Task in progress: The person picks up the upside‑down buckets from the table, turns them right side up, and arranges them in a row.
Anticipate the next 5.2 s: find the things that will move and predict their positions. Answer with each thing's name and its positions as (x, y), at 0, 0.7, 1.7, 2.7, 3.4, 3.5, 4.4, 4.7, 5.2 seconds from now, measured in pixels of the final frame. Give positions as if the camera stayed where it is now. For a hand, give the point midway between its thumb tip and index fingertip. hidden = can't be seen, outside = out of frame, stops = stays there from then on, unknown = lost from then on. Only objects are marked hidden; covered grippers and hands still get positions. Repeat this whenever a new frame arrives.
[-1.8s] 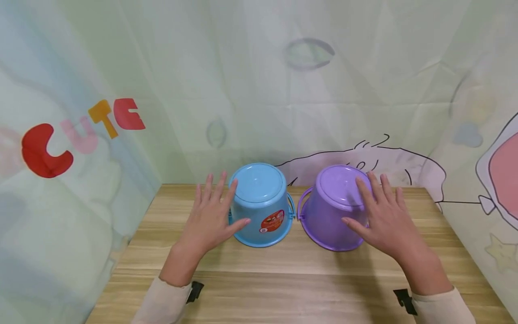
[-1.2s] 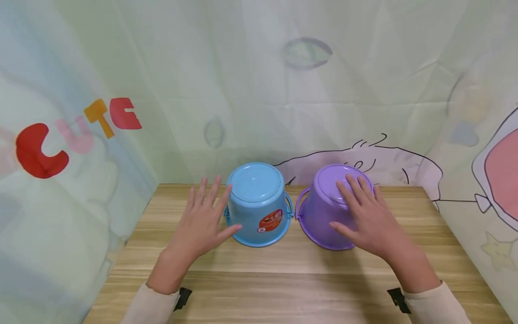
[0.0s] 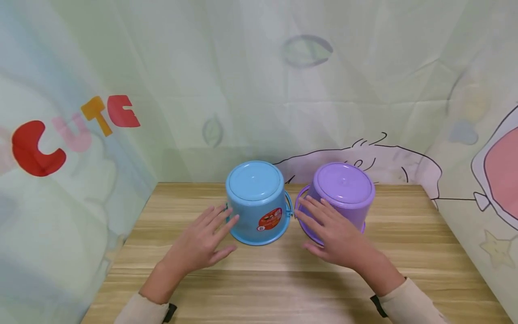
left hand: (228, 231) (232, 246) (230, 246) (230, 242) stops
right hand: (288, 227) (281, 237) (277, 240) (273, 236) (272, 234) stops

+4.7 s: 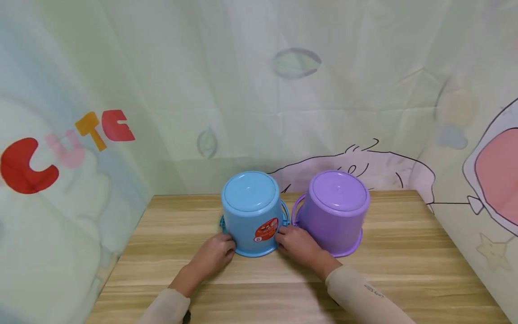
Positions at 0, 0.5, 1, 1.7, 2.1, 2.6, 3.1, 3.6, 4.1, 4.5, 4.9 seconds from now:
blue plastic bucket: (253, 214) (253, 214) (254, 215) (255, 211) (255, 212) (256, 212) (258, 208) (257, 202) (257, 192) stops
left hand: (225, 249) (224, 250) (224, 251) (225, 250) (224, 251) (224, 251) (224, 248) (221, 240) (220, 227) (220, 219) (218, 209)
right hand: (270, 241) (271, 242) (272, 243) (274, 241) (277, 243) (278, 244) (280, 238) (281, 229) (283, 221) (284, 217) (284, 212)

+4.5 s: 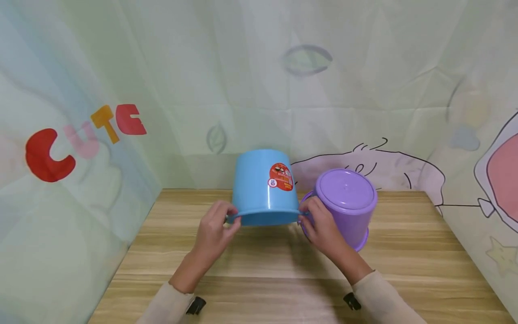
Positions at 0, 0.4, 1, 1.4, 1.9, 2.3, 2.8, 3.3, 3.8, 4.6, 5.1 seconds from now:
blue plastic bucket: (265, 189) (265, 190) (266, 190) (265, 192) (266, 195) (267, 198) stops
left hand: (228, 213) (226, 204) (225, 199) (222, 199) (220, 196) (223, 191) (225, 184) (227, 177) (227, 171) stops
right hand: (290, 213) (291, 209) (293, 202) (293, 201) (294, 194) (296, 188) (296, 184) (294, 178) (291, 173) (287, 169) (284, 171)

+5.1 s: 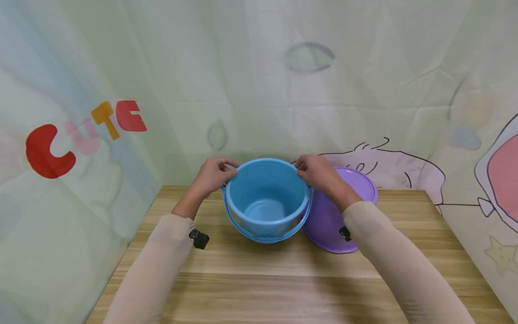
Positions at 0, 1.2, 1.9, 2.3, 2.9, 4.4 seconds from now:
left hand: (229, 169) (228, 171) (228, 170) (225, 181) (224, 193) (224, 182)
right hand: (286, 169) (282, 172) (283, 172) (286, 185) (286, 195) (282, 179)

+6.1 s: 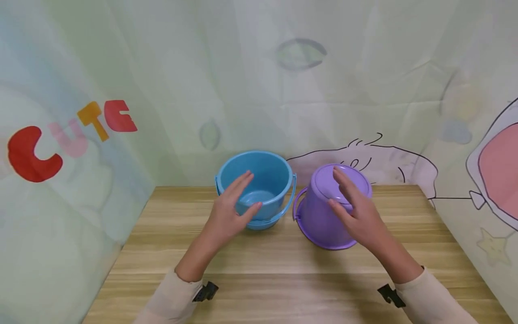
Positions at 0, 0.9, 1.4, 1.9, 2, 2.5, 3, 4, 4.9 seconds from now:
left hand: (248, 190) (284, 224) (294, 237) (297, 242) (297, 241) (297, 239) stops
right hand: (320, 187) (363, 215) (360, 227) (356, 232) (355, 233) (352, 233) (351, 233) (349, 232) (353, 236)

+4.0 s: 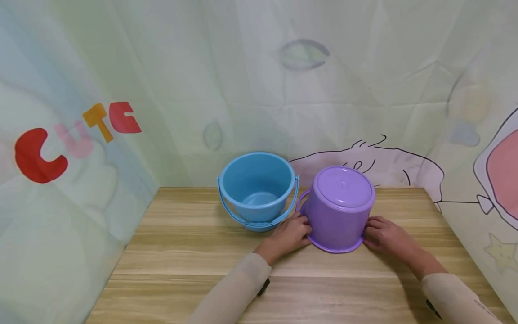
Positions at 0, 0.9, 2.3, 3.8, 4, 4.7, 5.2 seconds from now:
purple plastic bucket: (339, 210) (342, 210) (344, 200) (346, 184) (346, 185) (345, 193) (347, 198)
left hand: (298, 240) (296, 238) (300, 229) (302, 209) (302, 208) (300, 197) (301, 189)
right hand: (351, 235) (355, 239) (369, 227) (380, 211) (381, 208) (380, 200) (380, 193)

